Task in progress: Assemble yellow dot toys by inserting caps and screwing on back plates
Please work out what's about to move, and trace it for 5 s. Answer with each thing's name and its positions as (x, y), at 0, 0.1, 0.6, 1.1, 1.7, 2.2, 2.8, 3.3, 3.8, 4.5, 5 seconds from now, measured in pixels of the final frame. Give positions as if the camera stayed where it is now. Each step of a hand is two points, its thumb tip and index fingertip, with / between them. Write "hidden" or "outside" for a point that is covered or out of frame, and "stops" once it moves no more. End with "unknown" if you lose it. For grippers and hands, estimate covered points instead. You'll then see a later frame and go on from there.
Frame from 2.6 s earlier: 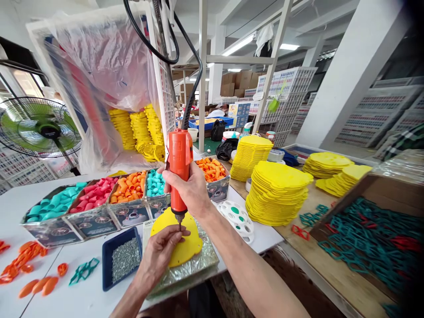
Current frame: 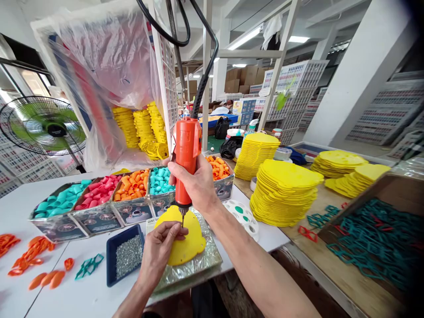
orange electric screwdriver: (186, 162) (187, 161) (185, 162) (179, 167) (181, 169) (181, 169) (180, 175) (178, 188) (173, 199) (173, 203) (169, 201)
left hand: (181, 223)/(182, 227) (180, 222)/(182, 227) (178, 233)/(178, 241) (182, 242)/(182, 251) (184, 242)/(184, 250) (182, 242)/(186, 243) (173, 235)/(178, 236) (177, 238)/(183, 240) (172, 243)/(176, 251) (173, 244)/(173, 255) (173, 243)/(177, 251)
right hand: (168, 164)/(173, 157) (168, 163)/(174, 157) (167, 163)/(173, 156) (158, 171)/(165, 160) (161, 174)/(168, 163) (162, 172)/(168, 162) (161, 179)/(166, 167) (159, 194)/(164, 181) (154, 209)/(159, 192) (152, 218)/(158, 205) (149, 214)/(155, 194)

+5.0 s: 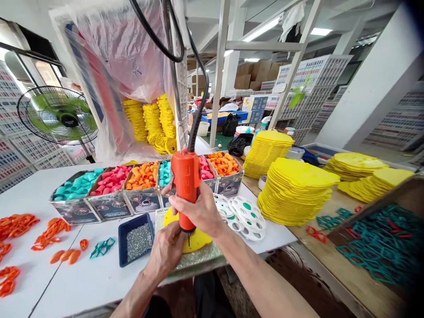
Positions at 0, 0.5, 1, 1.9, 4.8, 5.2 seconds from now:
orange electric screwdriver: (186, 189) (196, 185) (200, 170) (203, 164) (171, 170) (201, 159)
left hand: (183, 231)/(186, 239) (189, 229)/(193, 228) (188, 229)/(193, 227) (195, 237)/(198, 242) (205, 236)/(210, 245) (212, 233)/(210, 241)
right hand: (168, 199)/(173, 182) (178, 192)/(181, 177) (182, 176)/(187, 164) (183, 170)/(188, 159) (149, 176)/(157, 166) (182, 161)/(188, 153)

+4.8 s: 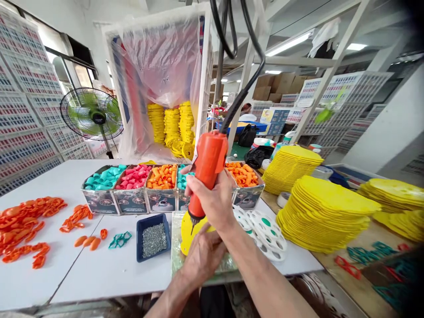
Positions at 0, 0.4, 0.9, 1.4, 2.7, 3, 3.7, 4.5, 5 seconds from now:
orange electric screwdriver: (207, 173) hidden hidden hidden (196, 166) (193, 167) (194, 168) (186, 171) (279, 148)
yellow dot toy with back plate: (201, 237) (204, 231) (205, 231) (205, 231) hidden (200, 232) (200, 232) (200, 232) (208, 231)
right hand: (187, 177)/(192, 168) (218, 166)/(223, 159) (219, 176)/(221, 166) (218, 178)/(219, 170) (174, 172)/(180, 163) (175, 171)/(180, 162) (176, 173)/(181, 165) (171, 177)/(175, 169) (220, 149)/(226, 141)

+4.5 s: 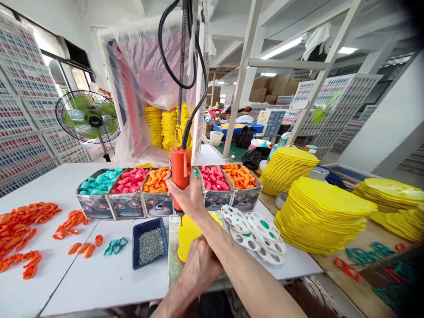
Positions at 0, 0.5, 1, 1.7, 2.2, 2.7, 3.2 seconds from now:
orange electric screwdriver: (180, 178) (274, 155) hidden (266, 140) (214, 125) stops
yellow dot toy with back plate: (198, 237) (206, 236) (205, 236) (202, 236) (201, 235) (199, 239) (195, 261)
left hand: (220, 259)/(226, 259) (214, 237)/(216, 240) (201, 255)/(192, 231) (196, 257)/(186, 230) (190, 255)/(187, 231) (189, 261)/(185, 234) (187, 277)/(195, 256)
right hand: (168, 182)/(172, 173) (217, 153)/(223, 145) (239, 171)/(240, 158) (215, 174)/(215, 166) (205, 197)/(203, 182) (224, 246)/(220, 230) (225, 260)/(226, 234)

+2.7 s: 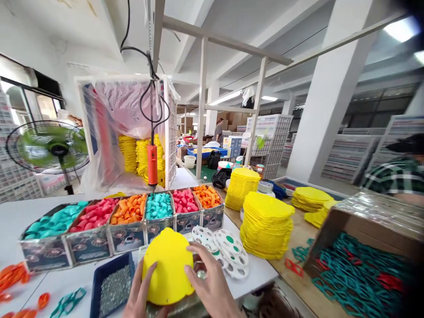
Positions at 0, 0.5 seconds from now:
yellow dot toy with back plate: (168, 267) (161, 289)
left hand: (159, 298)/(155, 265) (151, 309)/(162, 287)
right hand: (189, 266)/(186, 251) (187, 279)/(191, 254)

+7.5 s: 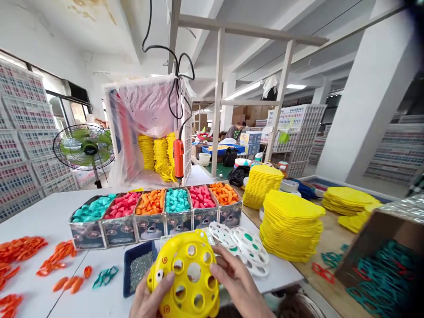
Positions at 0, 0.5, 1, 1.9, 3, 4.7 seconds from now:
yellow toy shell with holes: (187, 276) (195, 297) (193, 297) outside outside hidden
white perforated disc with green center: (247, 238) (247, 238) (247, 238) (247, 238) (247, 238) (220, 232)
left hand: (171, 270)/(168, 255) (177, 278)/(176, 268) (187, 301)/(185, 276) outside/(183, 298) outside/(177, 294) unknown
right hand: (212, 264)/(204, 249) (214, 271)/(203, 254) (216, 274)/(207, 256) (205, 315)/(197, 287) outside/(196, 292) (231, 228)/(231, 230)

